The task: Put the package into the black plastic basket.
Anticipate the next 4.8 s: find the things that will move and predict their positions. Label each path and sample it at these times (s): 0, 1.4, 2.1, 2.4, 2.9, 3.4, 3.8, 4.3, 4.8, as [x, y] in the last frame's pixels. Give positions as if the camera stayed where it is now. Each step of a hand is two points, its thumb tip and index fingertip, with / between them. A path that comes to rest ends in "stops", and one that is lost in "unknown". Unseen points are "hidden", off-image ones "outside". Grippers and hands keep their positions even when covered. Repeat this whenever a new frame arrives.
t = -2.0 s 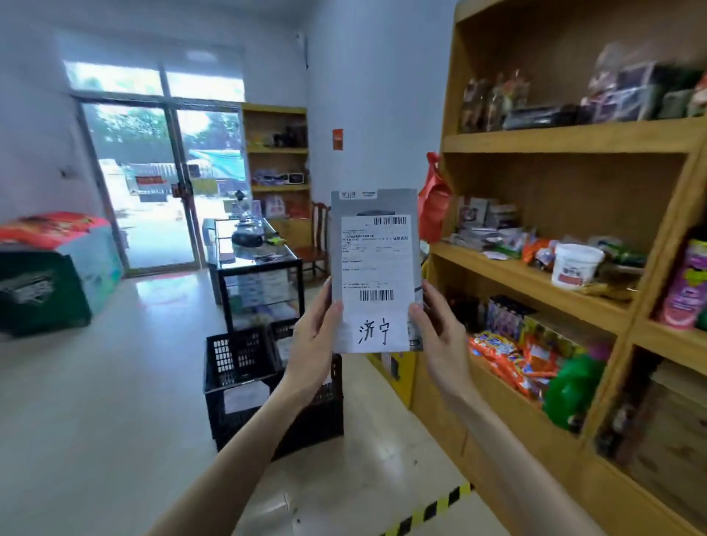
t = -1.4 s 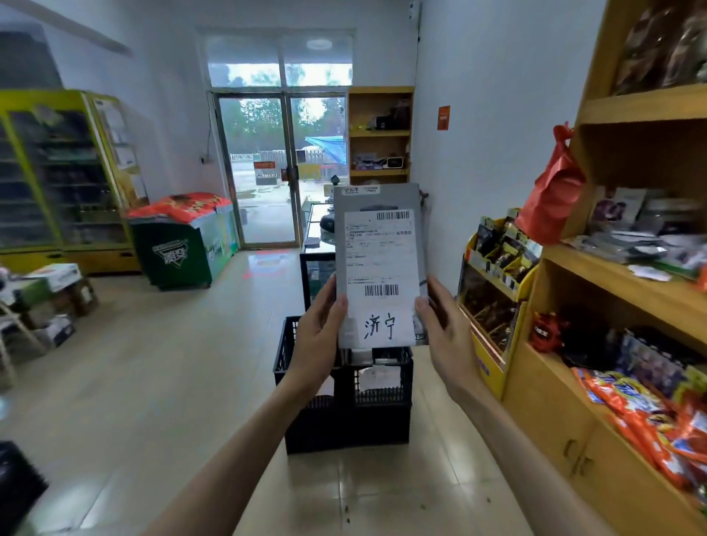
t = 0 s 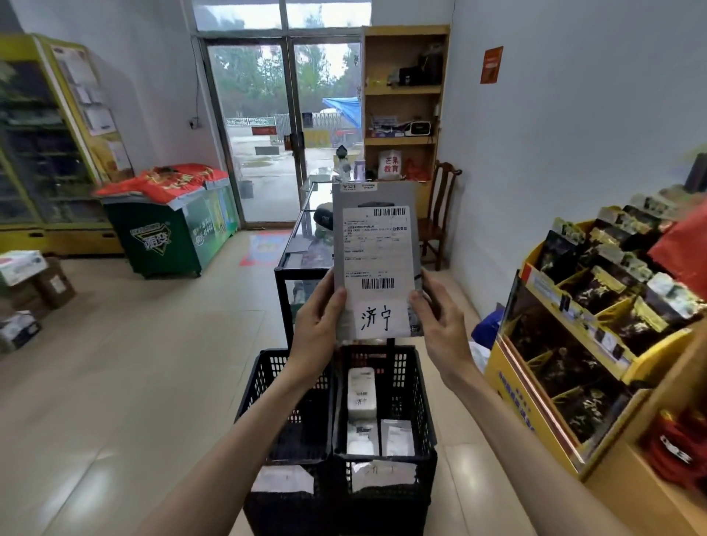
flat grey package with white label: [377, 260] [386, 306] [368, 402] [363, 412] [361, 425] [363, 425] [362, 425] [363, 428] [361, 397]
left hand: [341, 293]/[337, 267] [367, 326]/[363, 314] [353, 413]/[355, 403] [352, 425]/[357, 414] [352, 434]/[351, 430] [354, 427]/[354, 429] [351, 429]/[348, 425] [361, 443]/[352, 433] [359, 372]/[352, 372]
right hand: [415, 294]/[416, 268] [403, 328]/[407, 321] [384, 419]/[386, 413] [379, 428]/[381, 424] [377, 438]/[378, 436] [378, 434]/[374, 437] [375, 433]/[376, 440] [368, 440]/[372, 431] [370, 367]/[375, 370]

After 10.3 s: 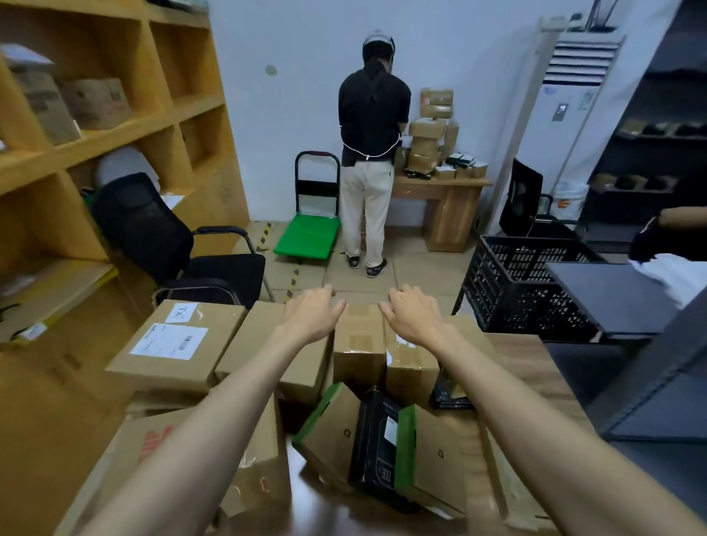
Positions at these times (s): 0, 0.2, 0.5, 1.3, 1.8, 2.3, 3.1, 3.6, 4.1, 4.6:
brown cardboard box with red print and white label: [359, 344] [359, 344] [359, 344] [360, 332] [389, 258] [417, 303] [422, 317] [420, 319] [435, 323] [444, 340]
left hand: [345, 297]/[332, 292] [335, 291]/[325, 289] [333, 313]/[326, 318] [344, 321]/[344, 325] [371, 254]/[371, 244] [398, 297]/[396, 297] [415, 309]/[413, 304] [398, 322]/[398, 318] [422, 327]/[418, 331] [422, 308]/[402, 294]
right hand: [383, 300]/[396, 305] [375, 293]/[388, 305] [370, 317]/[381, 330] [371, 321]/[378, 319] [397, 253]/[405, 256] [443, 303]/[444, 304] [449, 317]/[445, 317] [467, 324]/[462, 327] [478, 319]/[468, 319] [476, 337]/[470, 338]

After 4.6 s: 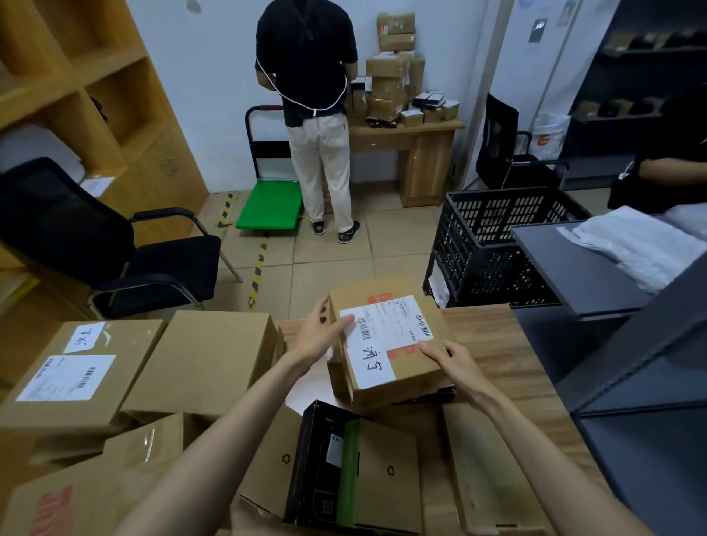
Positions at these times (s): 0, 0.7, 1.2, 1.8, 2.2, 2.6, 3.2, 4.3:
brown cardboard box with red print and white label: [389, 341] [371, 337] [359, 334] [351, 214] [366, 95] [391, 45] [205, 39] hidden
left hand: [352, 315]/[333, 296] [330, 344]/[309, 335] [327, 353]/[316, 338] [308, 243]/[296, 222] [309, 131]/[292, 113] [313, 94]/[304, 81] [99, 115]/[89, 79] unknown
right hand: [420, 343]/[415, 341] [415, 330]/[426, 327] [414, 346]/[410, 342] [419, 241]/[412, 232] [452, 130]/[442, 119] [489, 92]/[477, 78] [342, 97]/[327, 79] unknown

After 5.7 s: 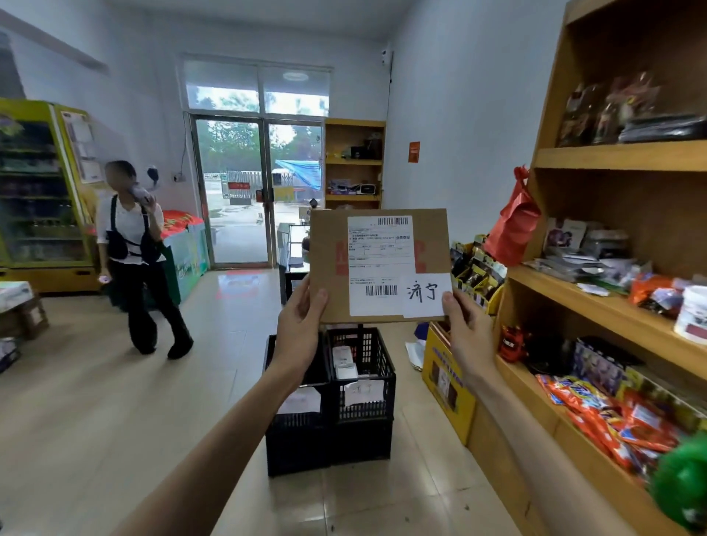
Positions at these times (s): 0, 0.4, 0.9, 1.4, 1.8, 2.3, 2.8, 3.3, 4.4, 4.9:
brown cardboard box with red print and white label: [380, 265] [360, 260] [382, 241] [381, 242] [368, 241] [363, 256] [368, 264] [362, 291] [358, 329] [349, 333]
left hand: [326, 290]/[317, 273] [317, 277]/[316, 266] [352, 255]/[350, 248] [358, 252]/[355, 248] [349, 249]/[345, 247] [345, 262]/[342, 263] [354, 268]/[351, 271] [349, 294]/[348, 295] [345, 332]/[346, 333] [335, 337]/[337, 339]
right hand: [447, 296]/[439, 285] [410, 281]/[404, 275] [417, 254]/[415, 249] [410, 253]/[406, 251] [394, 249]/[390, 246] [383, 260]/[380, 259] [386, 266]/[383, 267] [380, 293]/[378, 296] [375, 332]/[373, 333] [365, 335]/[364, 337]

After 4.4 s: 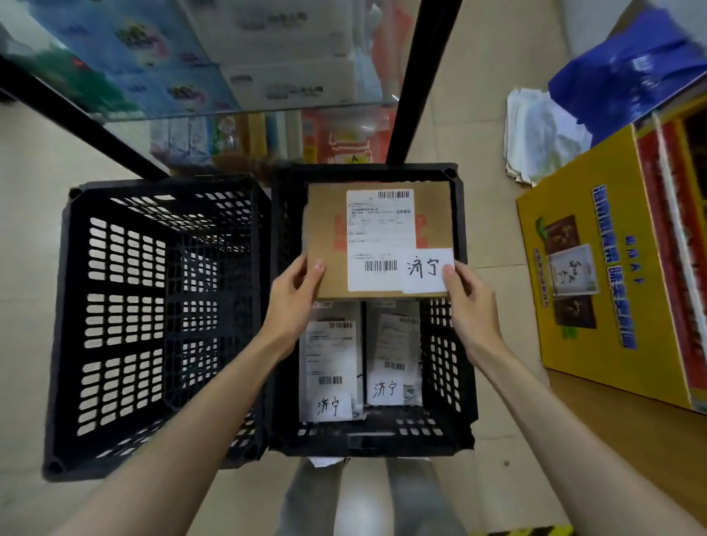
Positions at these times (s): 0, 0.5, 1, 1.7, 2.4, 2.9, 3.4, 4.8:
brown cardboard box with red print and white label: [379, 240] [346, 220] [349, 249] [341, 328] [339, 219] [342, 224] [346, 223] [340, 230]
left hand: [321, 263]/[326, 250] [293, 241]/[300, 237] [294, 272]/[298, 261] [280, 354]/[279, 333] [287, 235]/[278, 227] [289, 234]/[274, 212] [313, 249]/[304, 222] [303, 255]/[294, 226]
right hand: [447, 270]/[437, 260] [407, 244]/[400, 236] [411, 276]/[404, 266] [408, 360]/[400, 342] [400, 243]/[394, 238] [396, 245]/[394, 238] [355, 252]/[353, 237] [369, 251]/[373, 217]

